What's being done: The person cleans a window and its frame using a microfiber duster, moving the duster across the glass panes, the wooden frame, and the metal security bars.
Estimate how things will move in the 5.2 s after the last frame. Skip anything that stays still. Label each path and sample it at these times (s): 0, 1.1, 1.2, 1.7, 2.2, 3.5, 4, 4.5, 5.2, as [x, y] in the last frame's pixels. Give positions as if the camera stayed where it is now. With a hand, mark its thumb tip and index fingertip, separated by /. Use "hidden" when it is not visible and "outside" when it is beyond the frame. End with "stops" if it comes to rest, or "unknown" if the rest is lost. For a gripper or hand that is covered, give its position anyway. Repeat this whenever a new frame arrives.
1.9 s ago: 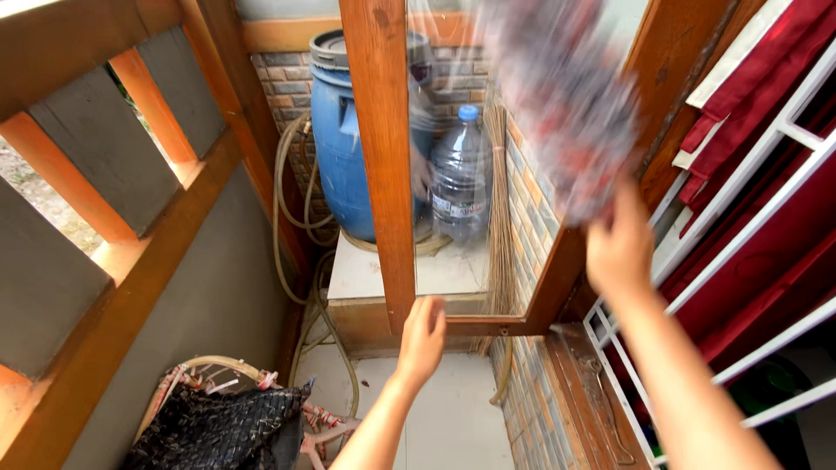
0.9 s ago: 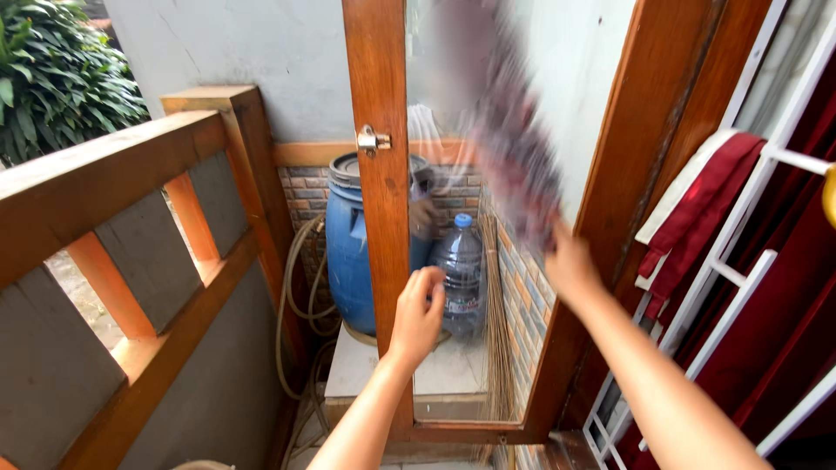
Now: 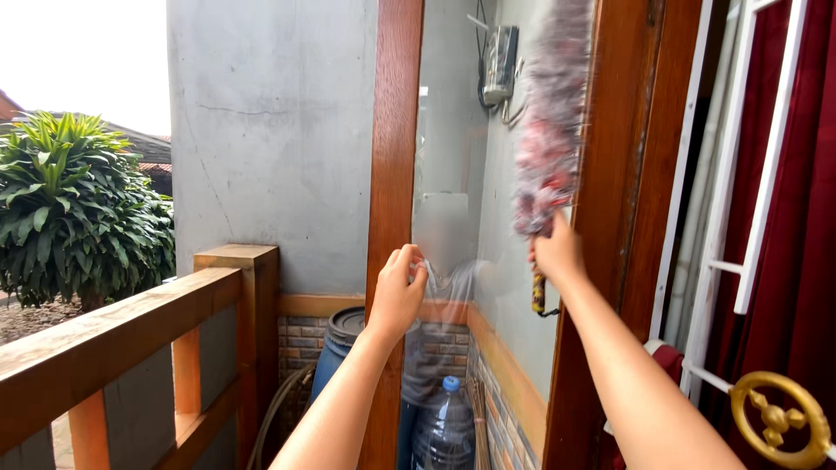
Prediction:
gray and red microfiber duster: [551, 137] [467, 332] [462, 437] [481, 258] [478, 267] outside outside outside outside
wood-framed glass window sash: [481, 261] [481, 272] [476, 285] [478, 322] [462, 355] [608, 255] stops
left hand: [422, 264]/[421, 255] [385, 287]/[380, 277] [379, 323]/[372, 310] [388, 338]/[367, 327] [414, 369]/[395, 367] [732, 164]/[719, 166] [745, 86]/[748, 101] [711, 105]/[728, 118] [710, 170]/[727, 178]
right hand: [540, 237]/[540, 209] [527, 400]/[517, 361] outside/[525, 430] [522, 401]/[518, 368] [518, 433]/[517, 401] outside outside outside outside

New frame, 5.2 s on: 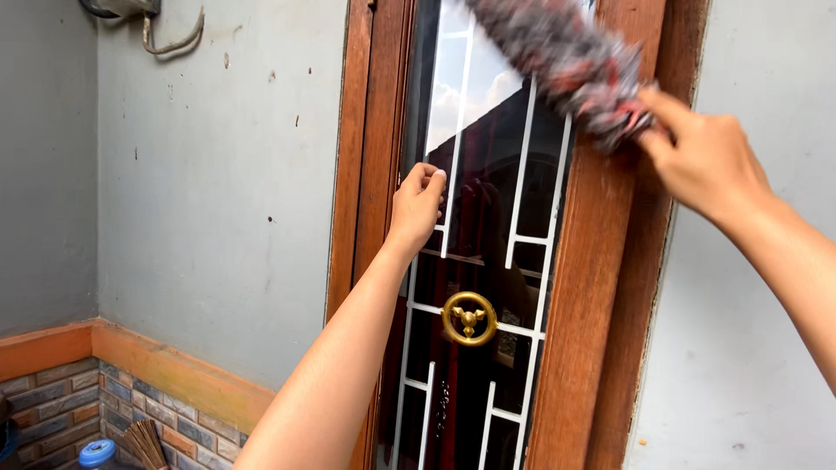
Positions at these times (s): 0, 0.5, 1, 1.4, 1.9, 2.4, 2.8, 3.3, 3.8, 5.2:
gray and red microfiber duster: [568, 65] [643, 91] [611, 82] outside outside [562, 141] [460, 268] [438, 333] [440, 365] outside
left hand: [443, 173]/[445, 179] [460, 199]/[458, 204] [442, 210]/[444, 216] [426, 157]/[425, 165] [435, 120]/[434, 131] [435, 251]/[431, 254] [422, 357]/[420, 354] [380, 467]/[377, 461] outside outside
right hand: [635, 156]/[631, 121] [674, 185]/[673, 148] [632, 183]/[632, 148] [594, 94]/[600, 58] [579, 66]/[594, 28] [593, 246]/[592, 209] [551, 379]/[538, 341] [523, 465]/[512, 429] outside outside

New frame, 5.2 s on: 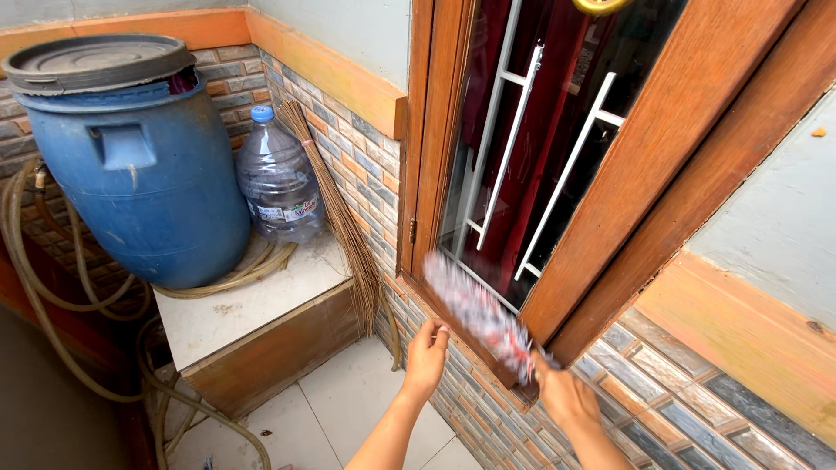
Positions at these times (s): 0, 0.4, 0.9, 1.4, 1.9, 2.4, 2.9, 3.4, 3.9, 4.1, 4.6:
gray and red microfiber duster: [483, 320] [487, 326] [484, 376] [478, 356] [482, 360] [536, 105] outside hidden hidden outside hidden
left hand: [446, 325]/[449, 327] [449, 352]/[452, 356] [451, 374]/[456, 378] [441, 375]/[446, 379] [445, 375]/[449, 378] [476, 230]/[483, 232] [515, 96]/[521, 103] outside outside outside outside
right hand: [541, 370]/[537, 345] [544, 402]/[543, 376] [534, 422]/[535, 401] [533, 406]/[531, 384] [539, 404]/[535, 379] [607, 225]/[615, 192] outside outside unknown

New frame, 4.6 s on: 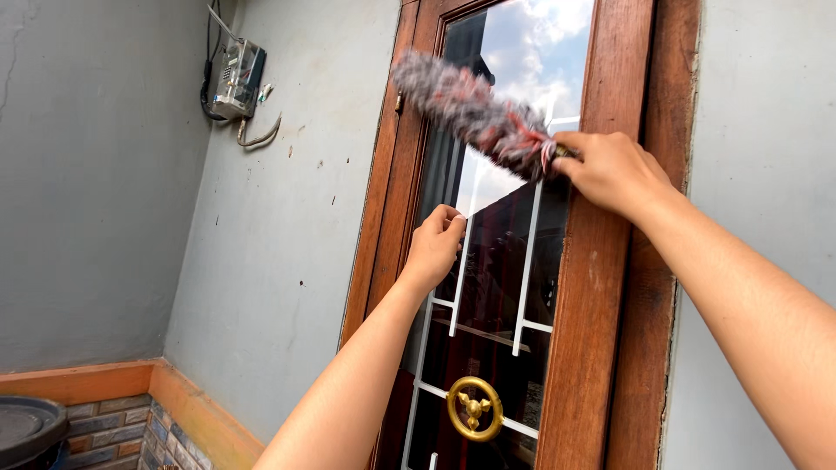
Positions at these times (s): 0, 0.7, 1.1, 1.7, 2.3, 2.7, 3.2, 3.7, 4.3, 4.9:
gray and red microfiber duster: [477, 115] [471, 250] [579, 274] [564, 341] outside [504, 443] outside outside outside outside
left hand: [461, 215]/[462, 220] [424, 315]/[429, 320] [428, 381]/[433, 385] outside outside outside outside outside outside outside
right hand: [566, 155]/[568, 126] [554, 337]/[548, 304] [633, 399]/[634, 360] [602, 466]/[607, 421] outside outside outside outside outside outside

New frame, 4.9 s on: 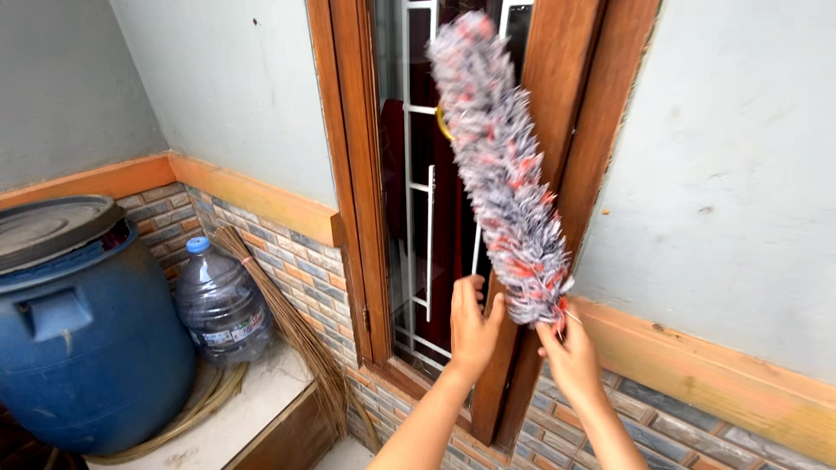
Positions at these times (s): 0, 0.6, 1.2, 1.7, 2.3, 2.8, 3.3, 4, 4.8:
gray and red microfiber duster: [503, 180] [522, 108] [603, 92] [342, 132] [370, 126] outside outside [557, 60] [556, 131]
wood-framed glass window sash: [451, 150] [450, 137] [434, 175] [285, 218] [235, 185] [205, 119] stops
left hand: [498, 298]/[481, 280] [542, 258]/[506, 225] [481, 289]/[445, 249] [304, 294]/[244, 264] [255, 271]/[201, 243] [413, 156]/[402, 134] [408, 89]/[417, 90] [467, 114]/[477, 116] [489, 192]/[498, 193]
right hand: [539, 325]/[543, 311] [549, 264]/[555, 233] [526, 261]/[517, 249] [349, 294]/[340, 280] [435, 248]/[438, 239] [533, 42]/[541, 18] outside [637, 115]/[651, 82] [603, 237]/[617, 206]

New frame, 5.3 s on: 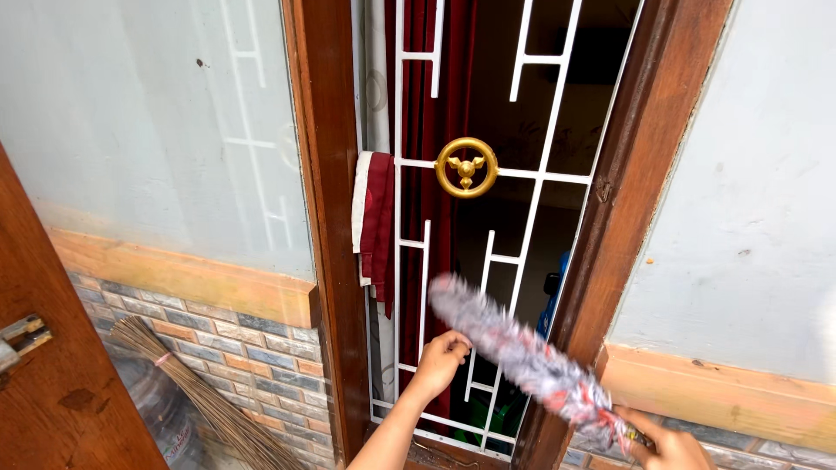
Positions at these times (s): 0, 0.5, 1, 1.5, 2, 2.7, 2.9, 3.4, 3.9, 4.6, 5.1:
gray and red microfiber duster: [529, 363] [483, 276] [489, 388] [525, 388] [535, 414] [460, 468] [450, 455] outside outside outside [441, 465]
left hand: [465, 342]/[469, 345] [462, 344]/[467, 343] [449, 399]/[451, 396] [500, 413]/[502, 409] [473, 460]/[475, 453] outside outside outside outside outside outside
right hand: [623, 434]/[619, 399] [554, 367]/[555, 335] [537, 453]/[537, 432] outside/[568, 465] outside outside outside outside outside outside outside

